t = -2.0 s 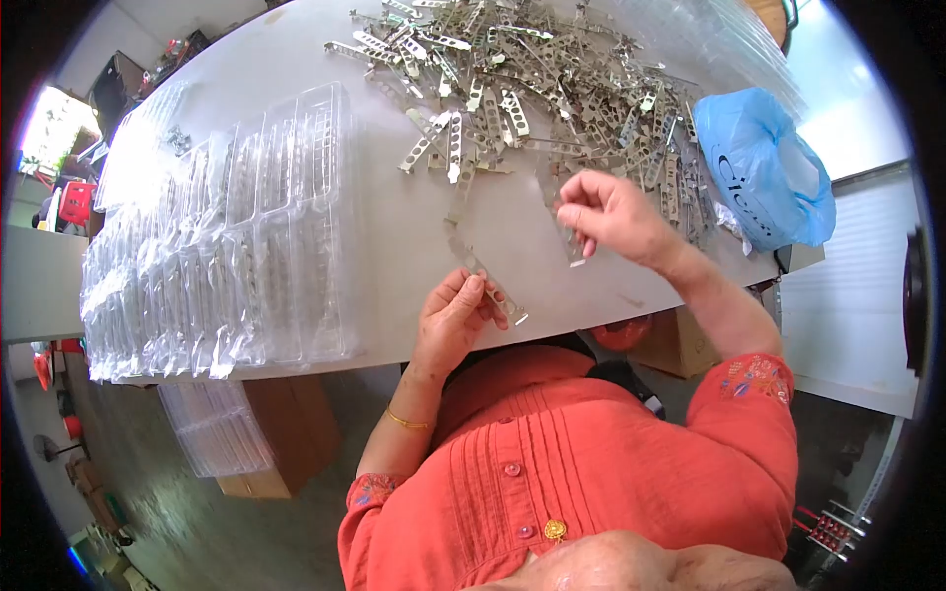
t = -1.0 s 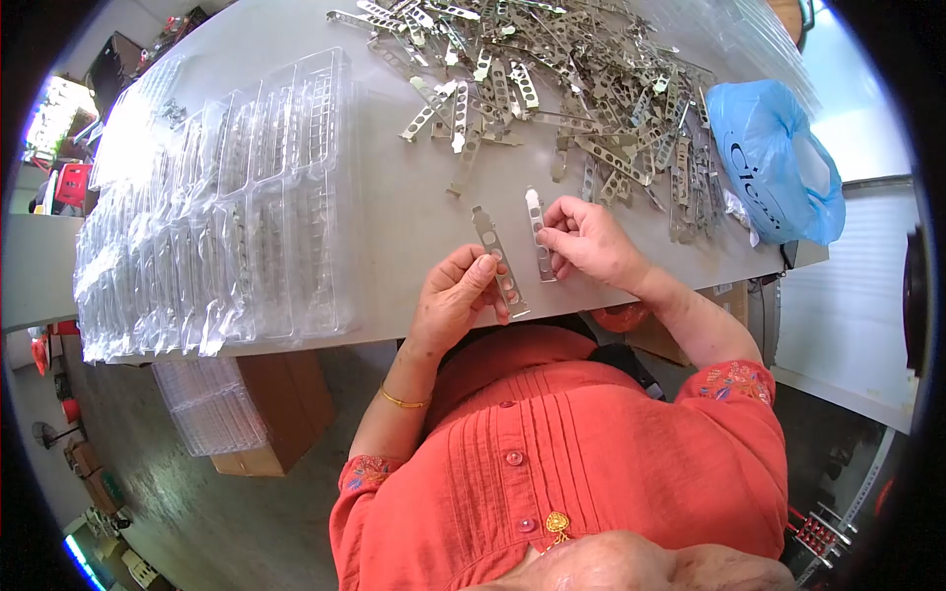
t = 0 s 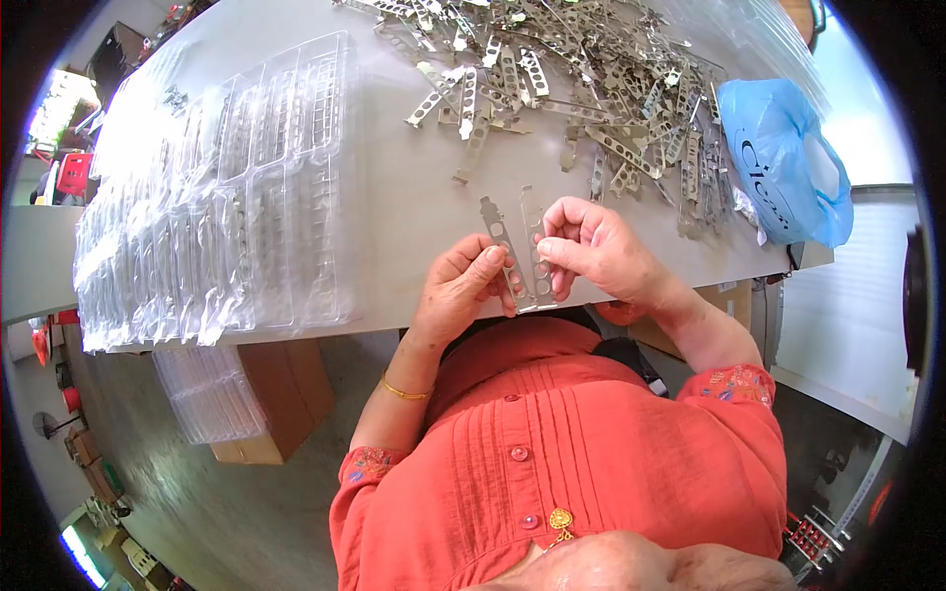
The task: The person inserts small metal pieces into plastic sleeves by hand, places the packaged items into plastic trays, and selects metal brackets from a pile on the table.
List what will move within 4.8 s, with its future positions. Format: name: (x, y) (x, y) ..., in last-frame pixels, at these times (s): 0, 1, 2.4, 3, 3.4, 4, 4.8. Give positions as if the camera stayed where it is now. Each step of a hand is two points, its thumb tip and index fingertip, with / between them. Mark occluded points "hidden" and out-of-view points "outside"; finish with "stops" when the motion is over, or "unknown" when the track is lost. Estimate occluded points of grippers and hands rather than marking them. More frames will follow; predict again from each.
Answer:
perforated metal bracket: (503, 251) (509, 263) (519, 267) (516, 259) (521, 256) (510, 259) (509, 262)
perforated metal bracket: (535, 245) (527, 262) (527, 263) (523, 261) (529, 256) (536, 256) (526, 258)
left hand: (495, 249)/(510, 260) (498, 257)/(512, 271) (503, 262)/(519, 272) (510, 262)/(522, 273) (509, 257)/(520, 260) (504, 258)/(507, 244) (500, 255)/(508, 253)
right hand: (545, 245)/(547, 243) (536, 264)/(538, 258) (538, 260)/(537, 256) (533, 281)/(544, 277) (540, 274)/(548, 273) (546, 270)/(552, 267) (537, 274)/(546, 273)

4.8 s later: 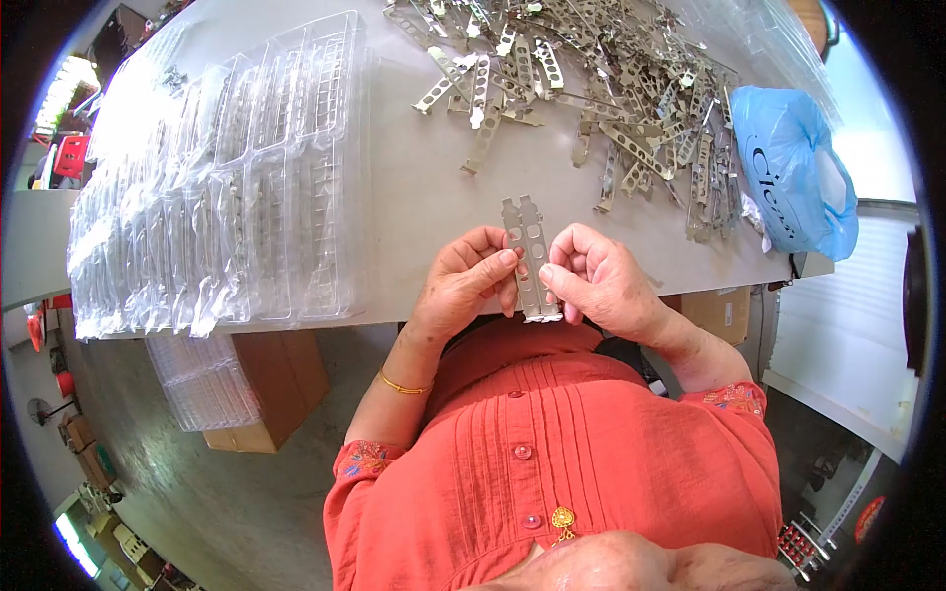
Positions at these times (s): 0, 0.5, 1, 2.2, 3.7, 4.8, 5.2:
left hand: (509, 251)/(517, 249) (510, 252)/(518, 249) (509, 252)/(520, 251) (509, 250)/(510, 255) (519, 254)/(512, 248) (521, 259)/(511, 249) (527, 264)/(515, 251)

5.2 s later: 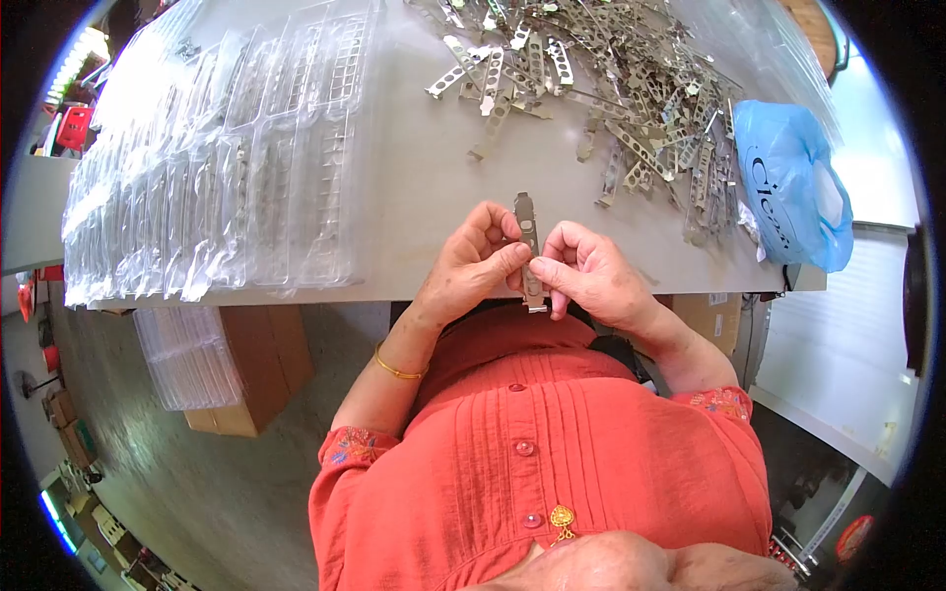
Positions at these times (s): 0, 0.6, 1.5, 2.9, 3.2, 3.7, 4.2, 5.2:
perforated metal bracket: (529, 251) (539, 268) (541, 233) (522, 218) (522, 221) (520, 218) (522, 216) (529, 233)
perforated metal bracket: (532, 253) (540, 268) (544, 232) (525, 218) (525, 221) (522, 218) (524, 216) (530, 234)
left hand: (529, 247)/(518, 235) (541, 266)/(530, 254) (519, 238)/(519, 228) (516, 207)/(532, 210) (518, 209)/(534, 216) (513, 212)/(529, 222) (517, 217)/(534, 225) (523, 229)/(535, 238)
right hand: (538, 264)/(548, 266) (550, 240)/(542, 220) (589, 240)/(591, 227) (808, 546)/(804, 514) (819, 536)/(801, 508) (823, 552)/(803, 514) (829, 538)/(795, 524) (837, 183)/(837, 189)

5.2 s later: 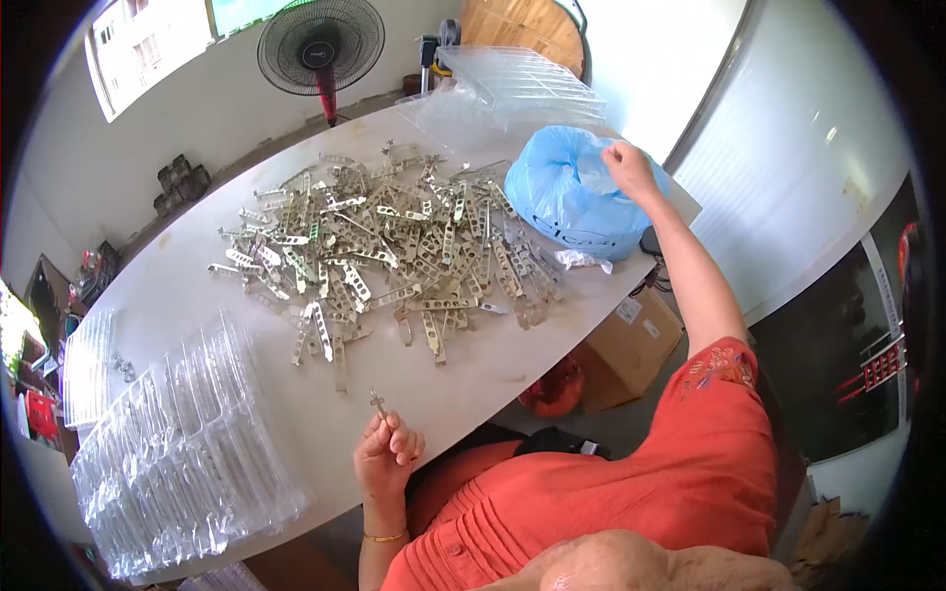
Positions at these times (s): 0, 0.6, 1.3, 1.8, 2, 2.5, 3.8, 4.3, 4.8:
perforated metal bracket: (387, 424) (392, 416) (392, 419) (391, 422) (389, 421) (417, 427) (401, 448) (381, 439) (375, 429)
perforated metal bracket: (389, 424) (394, 416) (394, 419) (392, 422) (390, 420) (418, 426) (402, 447) (382, 439) (376, 429)
clear plastic sleeve: hidden hidden hidden (611, 160) (612, 135) (435, 322) (400, 391) (404, 359) (416, 369)
left hand: (382, 424)/(393, 424) (387, 419)/(398, 419) (388, 421)/(398, 421) (386, 423)/(397, 424) (388, 424)/(397, 423) (417, 424)/(425, 420) (403, 446)/(411, 428) (376, 436)/(388, 429) (375, 428)/(388, 423)
right hand: (604, 154)/(610, 156) (594, 186)/(590, 179) (593, 173)/(597, 171) (631, 142)/(628, 148) (637, 126)/(634, 136) (450, 306)/(455, 316) (425, 387)/(408, 378) (435, 415)/(408, 410) (431, 420)/(421, 404)

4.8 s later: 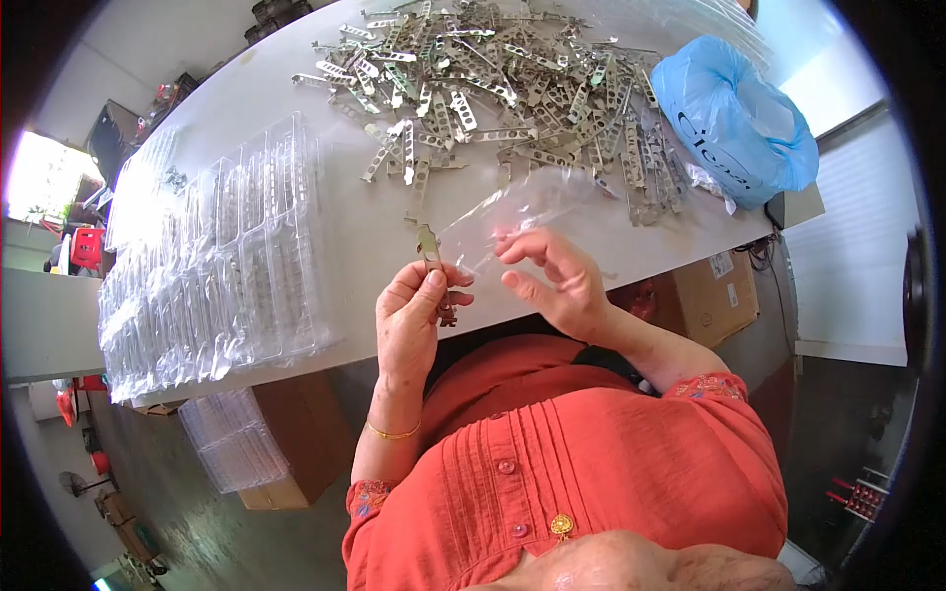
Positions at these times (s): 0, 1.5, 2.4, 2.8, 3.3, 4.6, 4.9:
perforated metal bracket: (436, 273) (427, 284) (423, 291) (437, 318) (458, 316) (476, 327) (477, 325)
perforated metal bracket: (438, 273) (428, 284) (425, 291) (438, 318) (459, 316) (477, 327) (478, 325)
clear plastic sleeve: (510, 217) (500, 251) (514, 219) (518, 215) (504, 248) (501, 299) (496, 302)
left hand: (436, 272)/(454, 270) (431, 281)/(441, 276) (423, 289)/(438, 282) (441, 313)/(452, 301) (465, 313)/(466, 301) (484, 327)/(484, 299) (473, 328)/(485, 313)
right hand: (507, 283)/(503, 259) (540, 215)/(517, 230) (536, 215)/(527, 226) (543, 205)/(533, 216) (490, 268)/(488, 271) (490, 333)/(465, 285) (490, 331)/(468, 289)

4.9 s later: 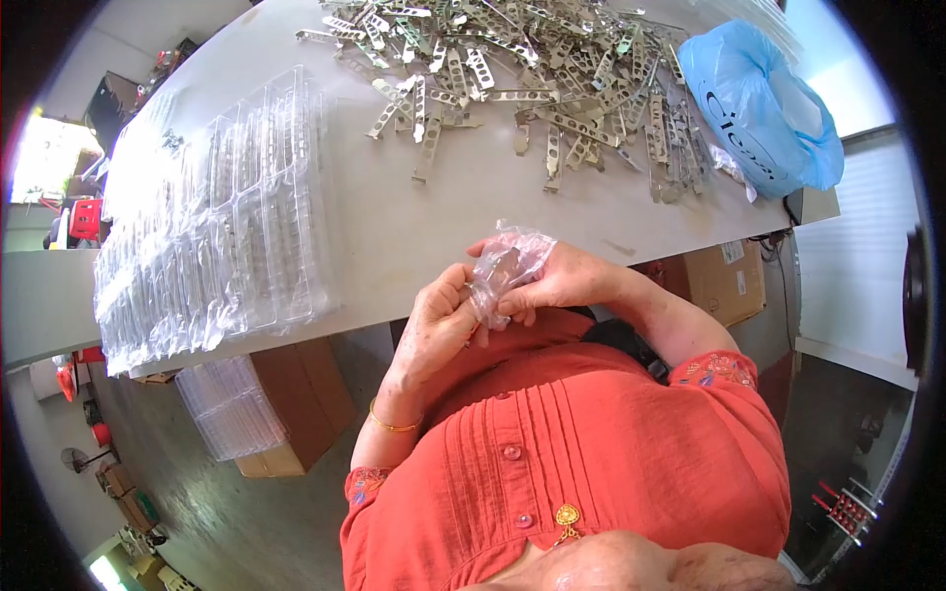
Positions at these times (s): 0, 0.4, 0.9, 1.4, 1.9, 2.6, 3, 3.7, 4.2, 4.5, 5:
left hand: (483, 298)/(496, 283) (483, 297)/(491, 278) (494, 293)/(493, 260) (486, 296)/(491, 266) (493, 292)/(494, 265) (496, 292)/(491, 286) (486, 300)/(493, 257) (496, 293)/(492, 280) (493, 296)/(500, 272) (494, 298)/(497, 287) (497, 296)/(499, 285)
right hand: (502, 303)/(479, 256) (510, 277)/(487, 233) (517, 273)/(497, 222) (515, 265)/(499, 230) (511, 279)/(489, 218) (521, 233)/(518, 240) (531, 223)/(527, 228) (513, 269)/(503, 225) (511, 288)/(494, 214) (514, 279)/(500, 234) (508, 279)/(509, 277)

